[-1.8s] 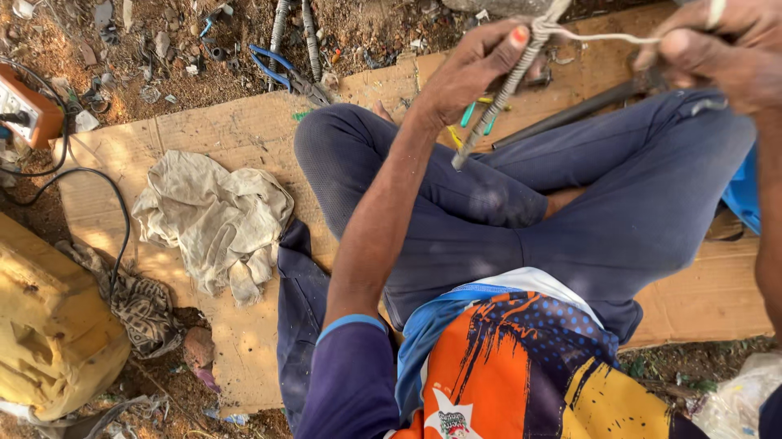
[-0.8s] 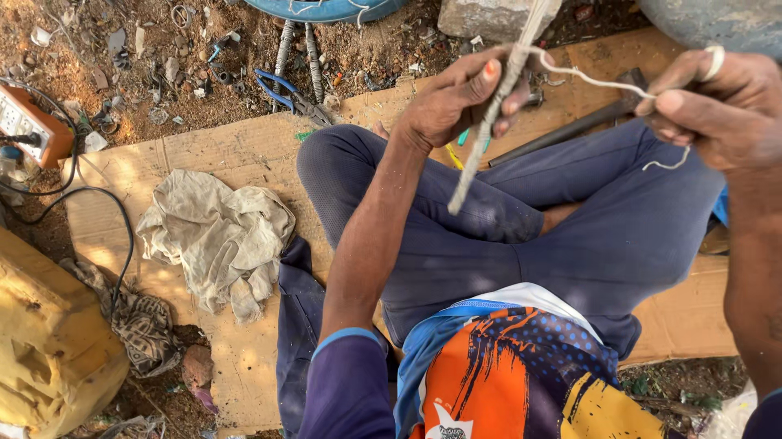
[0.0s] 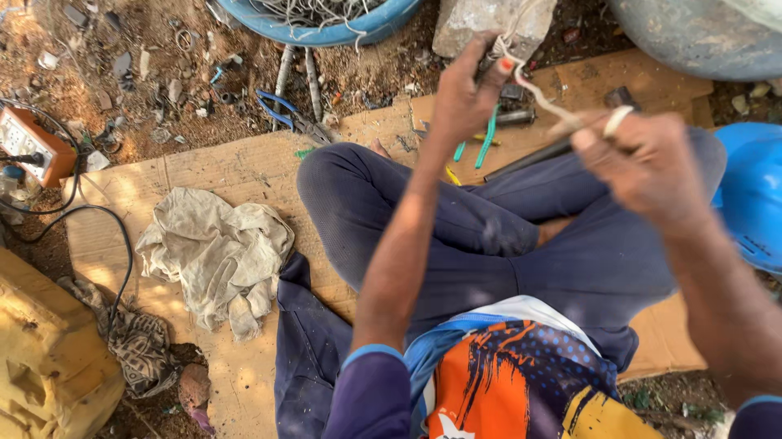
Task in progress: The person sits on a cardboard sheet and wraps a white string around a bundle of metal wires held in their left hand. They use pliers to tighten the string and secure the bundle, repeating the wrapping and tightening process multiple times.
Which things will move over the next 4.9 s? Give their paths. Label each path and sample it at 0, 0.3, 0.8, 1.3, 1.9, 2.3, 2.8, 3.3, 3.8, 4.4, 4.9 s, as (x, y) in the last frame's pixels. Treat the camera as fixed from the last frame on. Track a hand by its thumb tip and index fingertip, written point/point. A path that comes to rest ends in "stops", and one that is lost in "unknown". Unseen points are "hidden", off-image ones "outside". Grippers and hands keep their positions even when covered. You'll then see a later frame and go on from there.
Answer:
wrapped bundle of metal wires: (501, 55) (516, 103) (506, 48) (521, 64) (513, 79) (554, 144) (572, 144) (516, 54) (530, 99) (512, 84) (506, 49)
white wire strand: (550, 107) (612, 111) (529, 129) (605, 120) (627, 111) (710, 160) (616, 156) (549, 108) (598, 126) (601, 89) (491, 116)
left hand: (503, 60)/(504, 33) (511, 107)/(524, 110) (512, 56)/(508, 27) (515, 80)/(522, 60) (511, 84)/(529, 81) (531, 148)/(581, 132) (563, 153)/(581, 145) (533, 60)/(528, 39) (528, 116)/(541, 107) (496, 91)/(523, 78) (507, 57)/(506, 23)
right hand: (577, 136)/(563, 137) (670, 122)/(649, 118) (554, 159)/(544, 141) (667, 147)/(655, 140) (698, 115)/(689, 111) (731, 127)/(723, 106) (639, 175)/(621, 155) (563, 131)/(550, 136) (614, 133)/(609, 130) (634, 105)/(624, 107) (506, 154)/(488, 155)

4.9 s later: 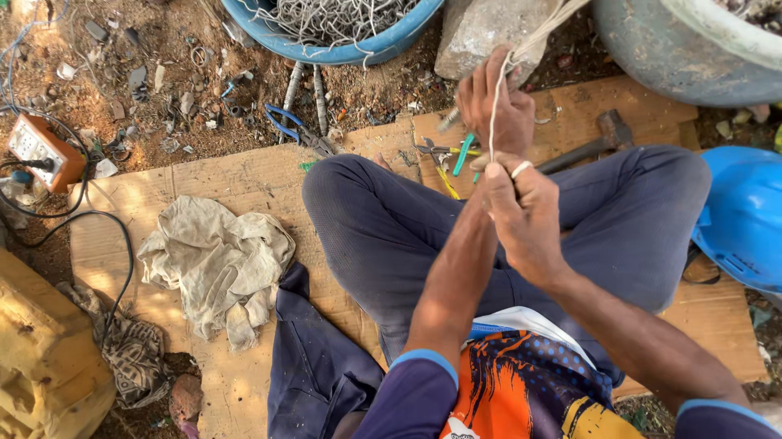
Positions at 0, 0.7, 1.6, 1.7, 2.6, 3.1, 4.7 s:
wrapped bundle of metal wires: (507, 67) (494, 64) (520, 58) (498, 66) (489, 70) (481, 118) (515, 59)
white wire strand: (492, 128) (531, 122) (616, 96) (566, 108) (485, 171) (619, 157) (506, 183)
left hand: (508, 74)/(507, 43) (519, 46)/(512, 37) (525, 57)/(520, 49) (518, 59)/(508, 45) (499, 93)/(488, 74) (467, 123)/(498, 129) (507, 59)/(510, 43)
right hand: (506, 165)/(488, 166) (537, 141)/(519, 145) (646, 115)/(634, 127) (569, 134)/(554, 138) (505, 204)/(506, 222) (666, 171)/(650, 170) (511, 224)/(502, 202)

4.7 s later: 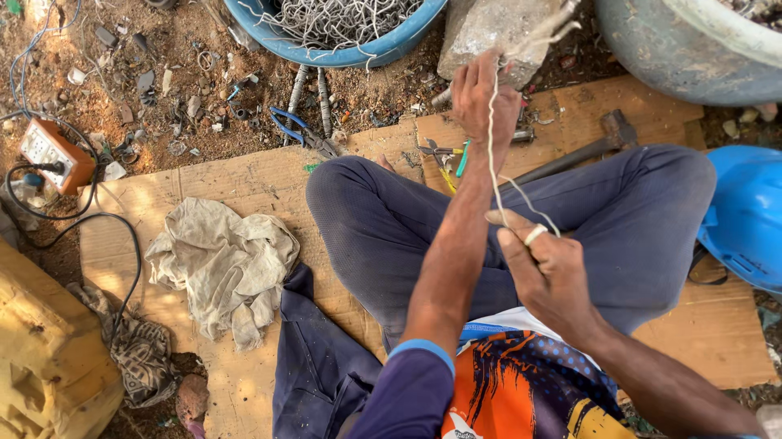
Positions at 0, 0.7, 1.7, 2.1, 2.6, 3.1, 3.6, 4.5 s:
wrapped bundle of metal wires: (503, 63) (513, 120) (515, 115) (531, 97) (501, 99) (546, 148) (519, 86) (525, 108)
white wire strand: (495, 185) (659, 167) (688, 142) (615, 136) (560, 126) (657, 185) (571, 129) (609, 133)
left hand: (495, 64)/(498, 47) (501, 132)/(522, 137) (512, 121)/(522, 117) (522, 112)/(534, 93) (500, 105)/(517, 95) (534, 151)/(535, 171) (519, 89)/(529, 103) (515, 83)/(541, 97)
right hand: (501, 226)/(491, 204) (716, 139)/(724, 124) (711, 145)/(702, 139) (638, 154)/(636, 136) (548, 161)/(549, 153) (643, 115)/(641, 113) (593, 136)/(597, 132) (623, 96)/(615, 87)

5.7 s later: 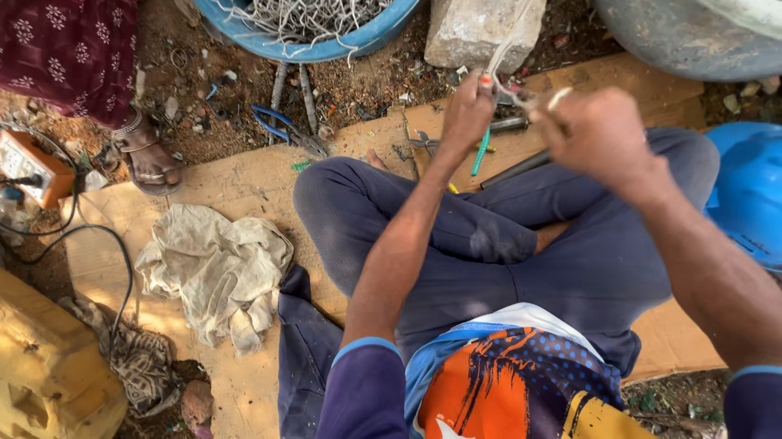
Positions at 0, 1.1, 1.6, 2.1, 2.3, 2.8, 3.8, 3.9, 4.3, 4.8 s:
wrapped bundle of metal wires: (491, 76) (498, 65) (526, 94) (481, 71) (505, 86) (478, 74) (467, 88) stops
white wire strand: (528, 106) (608, 144) (616, 112) (545, 81) (603, 98) (594, 48) (549, 86) (546, 84) (545, 93) (515, 114)
left hand: (492, 77)/(501, 86) (501, 58)/(505, 63) (504, 97)/(516, 100) (486, 75)/(494, 80) (499, 77)/(512, 94) (478, 71)/(492, 76) (539, 92)/(548, 50) (532, 92)/(536, 55) (527, 78)/(520, 71) (507, 114)/(521, 81)
right hand: (538, 114)/(541, 109) (593, 49)/(591, 58) (606, 63)/(605, 69) (558, 79)/(567, 94) (602, 54)/(596, 62) (596, 65)/(596, 74) (553, 92)/(552, 98) (551, 91)/(548, 95) (527, 113)/(528, 85) (502, 136)/(504, 155)

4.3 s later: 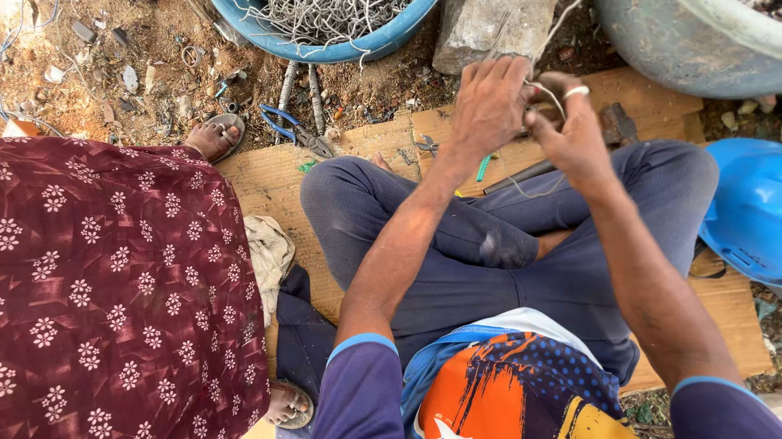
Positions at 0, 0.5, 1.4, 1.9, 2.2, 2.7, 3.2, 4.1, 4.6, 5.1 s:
wrapped bundle of metal wires: (483, 79) (483, 79) (483, 79) (483, 79) (483, 79) (483, 79) (483, 79) (496, 69) (481, 60) (477, 61)
white wire strand: (550, 95) (521, 115) (561, 98) (551, 136) (548, 162) (522, 136) hidden hidden hidden hidden
green-handled pliers: (480, 154) (480, 154) (480, 154) (480, 154) (480, 154) (480, 154) (480, 154) (480, 154) (484, 108) (514, 69)
left hand: (532, 80)/(526, 73) (513, 114)/(527, 82) (555, 117)/(563, 90) (547, 128)/(542, 110) (545, 149)/(549, 133) (527, 125)/(534, 121) unknown
right hand: (532, 113)/(534, 86) (506, 136)/(508, 155) (590, 66)/(583, 99) (603, 55)/(572, 100) (618, 58)/(589, 112) (623, 37)/(584, 82) (530, 78)/(524, 76) (491, 128)/(517, 125) (502, 133)/(506, 127) (553, 141)/(552, 109)

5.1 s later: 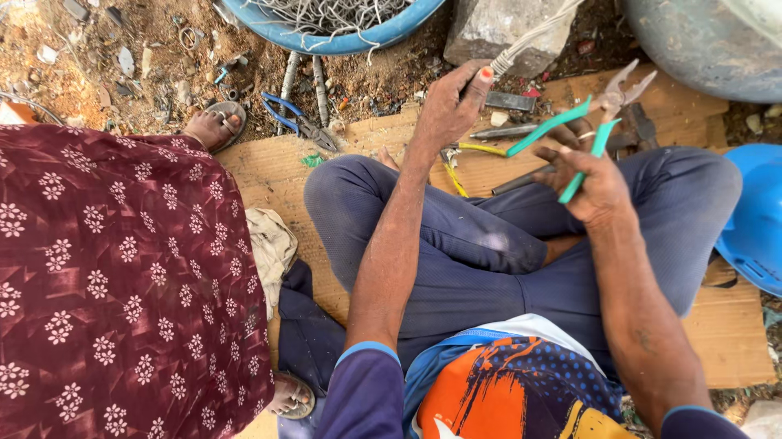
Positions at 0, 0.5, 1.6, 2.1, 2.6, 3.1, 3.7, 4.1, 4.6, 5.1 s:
wrapped bundle of metal wires: (499, 67) (499, 80) (502, 94) (517, 123) (530, 59) (512, 85) (505, 98) (507, 116) (533, 134) (511, 61)
green-handled pliers: (589, 122) (616, 74) (599, 90) (608, 144) (576, 183) (671, 99) (612, 89) (606, 115) (580, 199) (550, 150)
left hand: (489, 74)/(493, 63) (496, 82)/(491, 73) (501, 109)/(498, 83) (494, 107)/(522, 99) (496, 72)/(518, 47) (495, 85)/(515, 64) (500, 102)/(507, 84) (511, 108)/(500, 106) (525, 119)/(520, 115) (501, 79)/(497, 58)
right hand: (568, 147)/(568, 113) (636, 83)/(618, 53) (633, 108)/(627, 74) (619, 179)/(599, 175) (563, 214)/(528, 211) (679, 129)/(690, 87) (626, 100)/(632, 59) (633, 137)/(630, 103) (584, 227)/(568, 223) (534, 167)/(524, 161)

